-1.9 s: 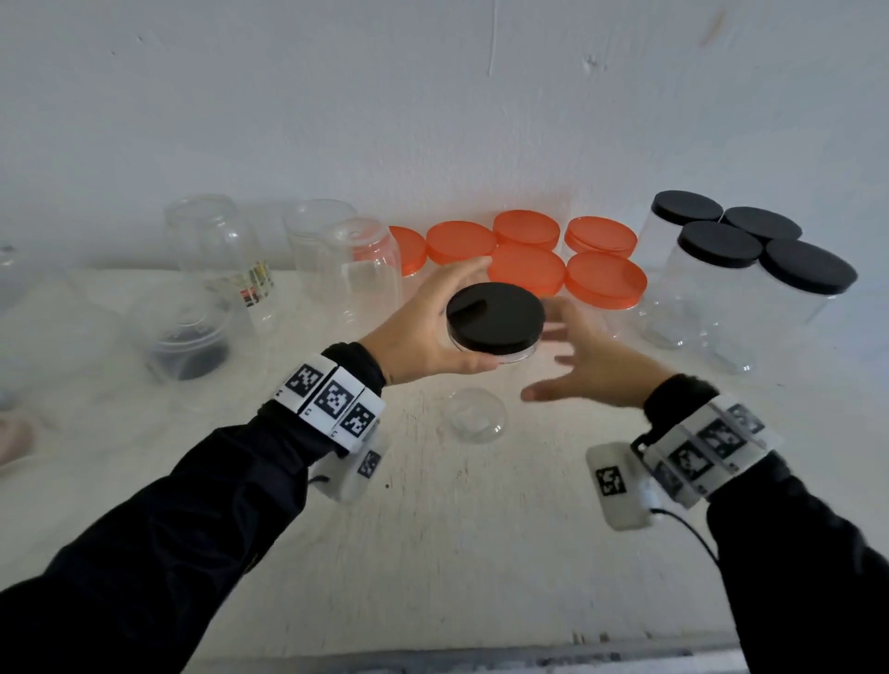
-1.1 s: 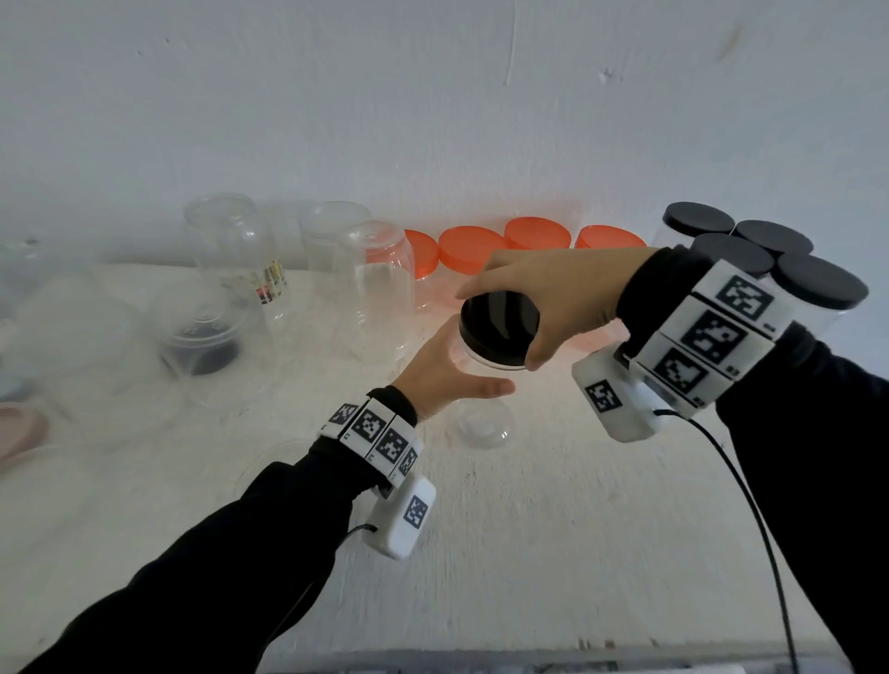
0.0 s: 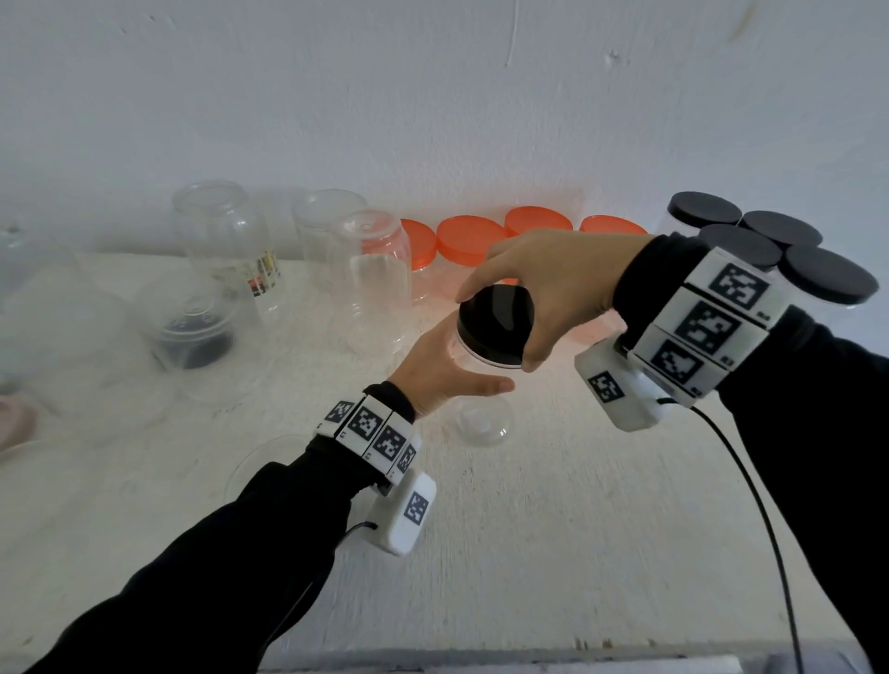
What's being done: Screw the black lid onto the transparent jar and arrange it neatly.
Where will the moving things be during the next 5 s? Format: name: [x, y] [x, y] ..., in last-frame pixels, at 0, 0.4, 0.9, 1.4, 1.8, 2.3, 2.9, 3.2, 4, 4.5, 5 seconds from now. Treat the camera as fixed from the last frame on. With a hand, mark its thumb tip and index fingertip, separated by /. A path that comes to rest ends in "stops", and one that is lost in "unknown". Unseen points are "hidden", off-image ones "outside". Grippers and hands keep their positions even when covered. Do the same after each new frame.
black screw lid: [503, 324] [505, 324] [510, 327] [511, 328] [512, 332] [516, 336] [519, 338] [522, 338] [529, 340] [529, 343] [534, 344]
transparent jar for the black lid: [490, 384] [492, 384] [495, 386] [497, 388] [497, 390] [500, 392] [503, 393] [505, 395] [510, 396] [511, 398] [518, 400]
left hand: [521, 381]/[505, 310] [519, 382]/[500, 307] [519, 388]/[497, 318] [522, 383]/[494, 310] [532, 389]/[502, 316] [534, 388]/[500, 310] [531, 393]/[495, 315] [534, 394]/[495, 310] [539, 398]/[503, 321] stops
right hand: [511, 368]/[450, 298] [480, 360]/[478, 294] [468, 342]/[489, 293] [462, 346]/[482, 299] [513, 374]/[452, 316] [516, 386]/[454, 318] [520, 377]/[457, 314] [466, 353]/[487, 300] [512, 376]/[462, 317] [516, 381]/[461, 322] [519, 381]/[465, 317]

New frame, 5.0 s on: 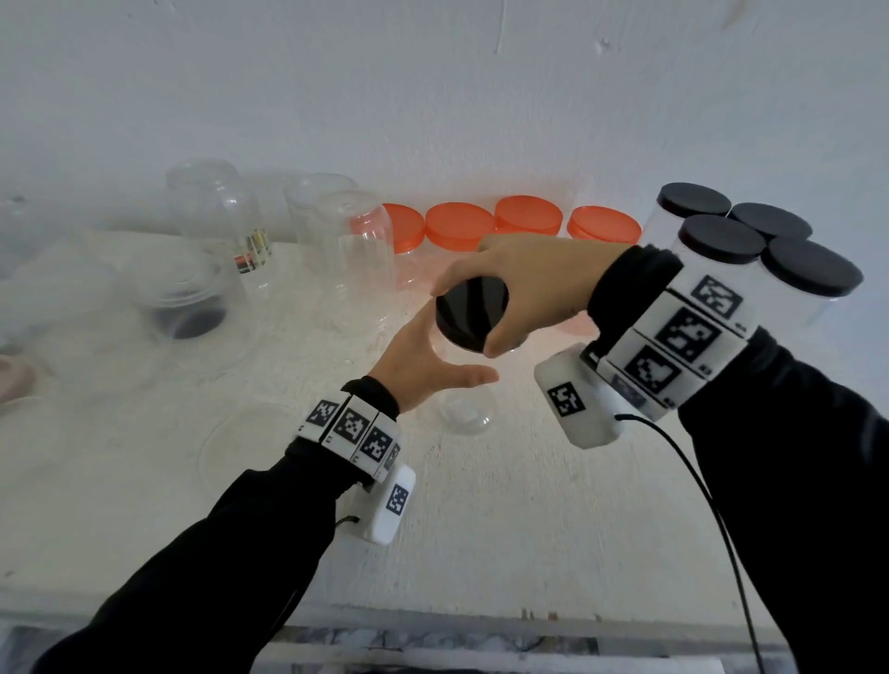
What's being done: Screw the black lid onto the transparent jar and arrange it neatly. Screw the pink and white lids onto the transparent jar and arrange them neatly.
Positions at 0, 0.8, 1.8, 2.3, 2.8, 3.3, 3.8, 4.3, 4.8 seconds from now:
black screw lid: [481, 313] [482, 315] [530, 319] [690, 305] [735, 294] [743, 284] [720, 268] stops
transparent jar for the black lid: [472, 371] [473, 372] [513, 373] [629, 352] [689, 347] [697, 338] stops
left hand: [501, 371]/[476, 298] [496, 368]/[470, 294] [530, 374]/[492, 308] [653, 339]/[640, 285] [704, 329]/[687, 284] [713, 318]/[688, 282] [501, 331]/[506, 326] [271, 445]/[271, 389] [249, 501]/[277, 407]
right hand: [475, 353]/[429, 291] [431, 330]/[441, 276] [530, 347]/[483, 292] [686, 345]/[671, 282] [745, 340]/[723, 298] [746, 324]/[733, 284] [576, 284]/[578, 243] [347, 266]/[346, 193] [333, 261]/[340, 209]

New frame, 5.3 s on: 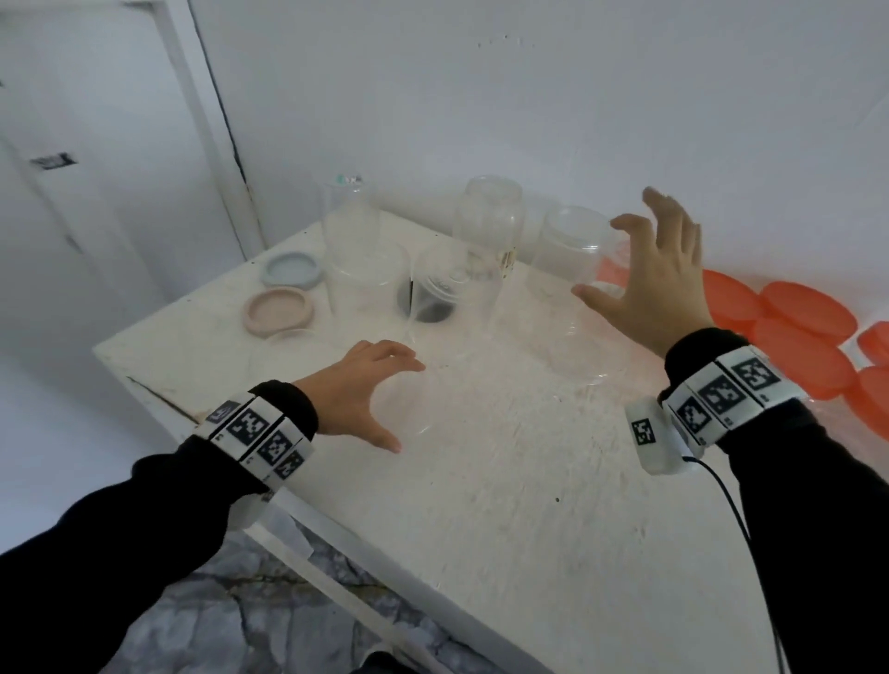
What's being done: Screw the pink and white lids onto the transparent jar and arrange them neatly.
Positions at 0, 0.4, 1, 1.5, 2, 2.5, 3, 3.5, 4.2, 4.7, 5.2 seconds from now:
small translucent white lid: [404, 404] [349, 369] [364, 352] [453, 337] [519, 337] [548, 347] [605, 394] [617, 417] [604, 403] [591, 408] [592, 410]
short clear plastic tub: [454, 288] [447, 293] [463, 329] [554, 367] [590, 400] [597, 421] [580, 442] [587, 454] [580, 442] [569, 443] [571, 446]
left hand: [405, 444]/[427, 361] [364, 413]/[370, 324] [381, 404]/[404, 310] [465, 394]/[483, 297] [523, 393]/[540, 295] [549, 403]/[566, 309] [599, 436]/[626, 358] [609, 464]/[637, 387] [574, 459]/[589, 328] [569, 460]/[583, 370] [572, 463]/[583, 372]
right hand: [577, 289]/[616, 232] [437, 331]/[430, 250] [455, 372]/[459, 272] [542, 413]/[586, 328] [575, 458]/[628, 357] [587, 486]/[649, 385] [584, 481]/[622, 415] [586, 480]/[623, 414] [632, 451]/[659, 354] [584, 450]/[548, 360] [555, 436]/[548, 352]

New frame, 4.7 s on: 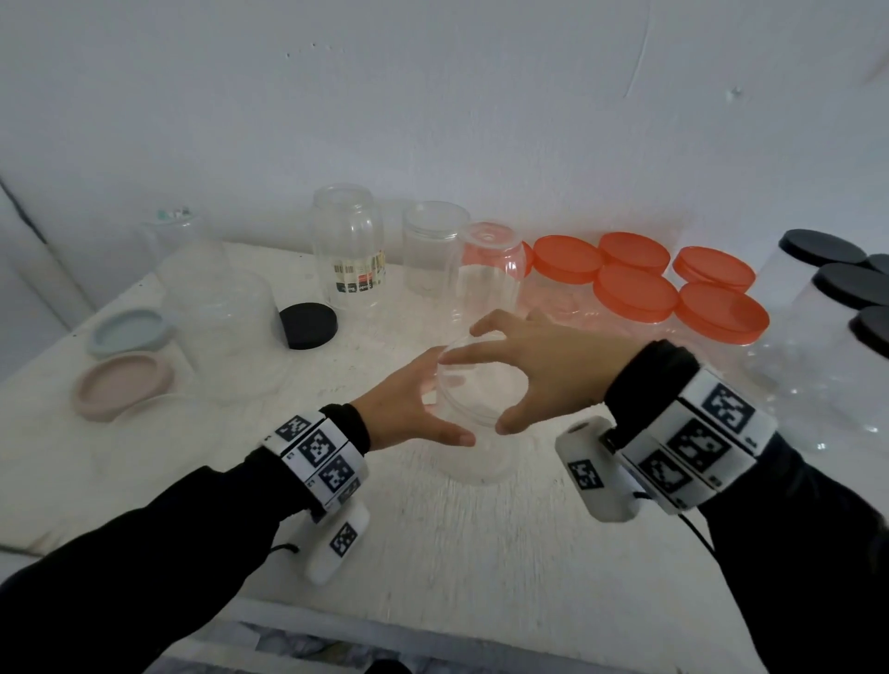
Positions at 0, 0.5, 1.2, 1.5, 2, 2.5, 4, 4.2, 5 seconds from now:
small translucent white lid: [482, 385] [483, 387] [490, 377] [452, 348] [380, 283] [394, 261] [403, 244] [403, 244] hidden
short clear plastic tub: [478, 424] [480, 427] [481, 420] [447, 392] [381, 321] [394, 295] [403, 278] [403, 278] hidden
tall clear jar with threaded neck: [488, 275] [488, 275] [488, 275] [488, 275] [488, 275] [488, 275] [474, 291] [474, 294] [375, 339]
left hand: [481, 440]/[472, 351] [482, 442]/[472, 353] [448, 404]/[450, 338] [346, 301]/[342, 276] [271, 293]/[250, 267] [270, 298]/[254, 277] [269, 296]/[252, 275] [271, 295]/[252, 273] [194, 430]/[172, 377]
right hand: [488, 426]/[434, 351] [459, 422]/[433, 344] [477, 427]/[462, 354] [440, 389]/[426, 343] [381, 319]/[379, 301] [386, 323]/[392, 292] [444, 293]/[460, 219] [433, 327]/[434, 229] [392, 378]/[400, 283]

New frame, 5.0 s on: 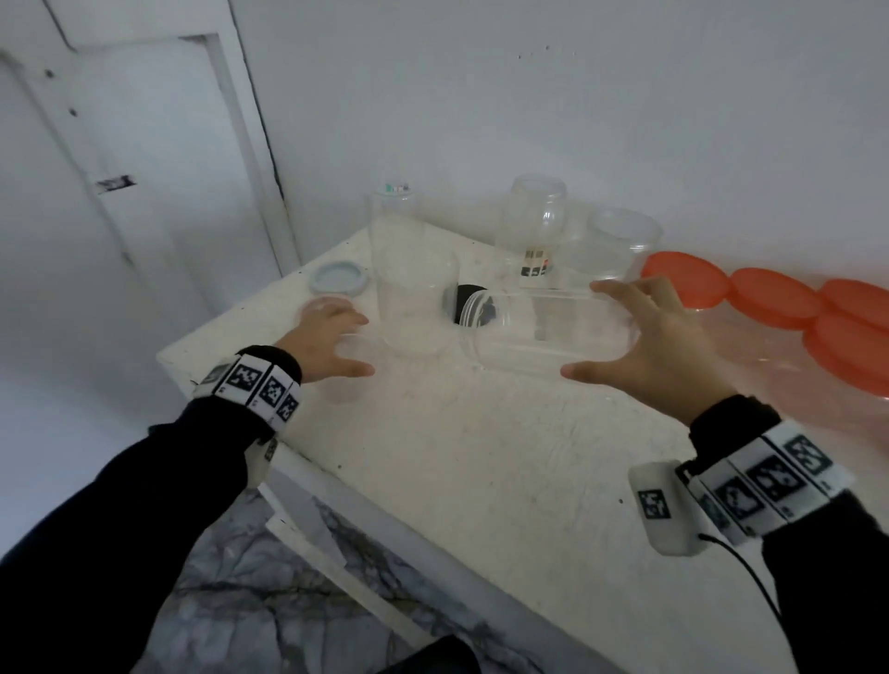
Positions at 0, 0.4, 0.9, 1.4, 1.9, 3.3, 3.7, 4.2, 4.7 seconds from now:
tall clear jar with threaded neck: [550, 331] [572, 340] [599, 335] [606, 342] [587, 325] [640, 365] [643, 403] [645, 407] [640, 401]
pink lid: [325, 313] [325, 313] [325, 313] [325, 313] [336, 319] [544, 291] [683, 328] [698, 341] [691, 335]
wide translucent white lid: [331, 372] [342, 377] [443, 400] [480, 401] [466, 391] stops
left hand: [375, 368]/[366, 321] [376, 414]/[383, 343] [460, 440]/[486, 376] [466, 407]/[475, 368] [361, 347]/[350, 295] [565, 342]/[570, 242] [708, 378]/[714, 292] [725, 384]/[734, 305] [679, 429]/[630, 288]
right hand: [563, 370]/[591, 283] [585, 379]/[616, 294] [601, 389]/[663, 335] [612, 417]/[671, 332] [572, 377]/[626, 319] [625, 413]/[672, 345] [641, 441]/[681, 361] [638, 439]/[685, 369] [695, 367]/[696, 245]

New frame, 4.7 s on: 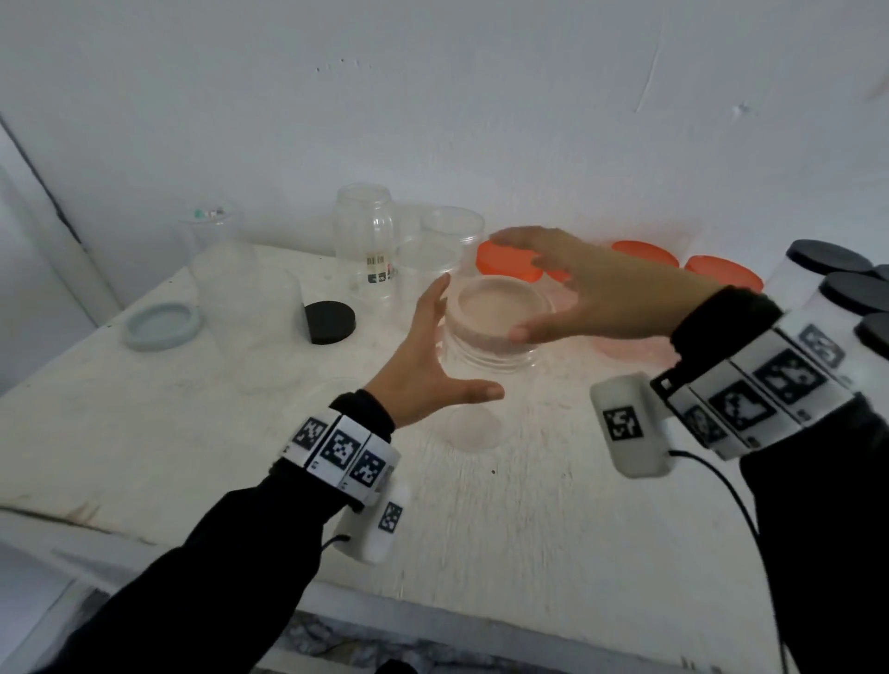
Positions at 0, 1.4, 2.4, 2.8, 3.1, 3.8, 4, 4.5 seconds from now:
tall clear jar with threaded neck: [482, 378] [479, 387] [481, 388] [479, 387] [480, 385] [326, 163] [280, 144] [262, 193]
pink lid: [497, 311] [491, 325] [494, 329] [492, 332] [492, 327] [355, 106] [292, 84] [243, 146]
left hand: [509, 395]/[453, 279] [498, 390]/[480, 312] [502, 391]/[479, 311] [494, 389]/[481, 313] [503, 390]/[480, 310] [230, 188]/[215, 147] [218, 215]/[200, 158] [226, 248]/[217, 196]
right hand: [501, 339]/[488, 232] [485, 375]/[436, 287] [479, 369]/[434, 299] [456, 351]/[442, 287] [454, 342]/[445, 287] [340, 151]/[345, 60] [286, 137]/[294, 46] [254, 188]/[260, 125]

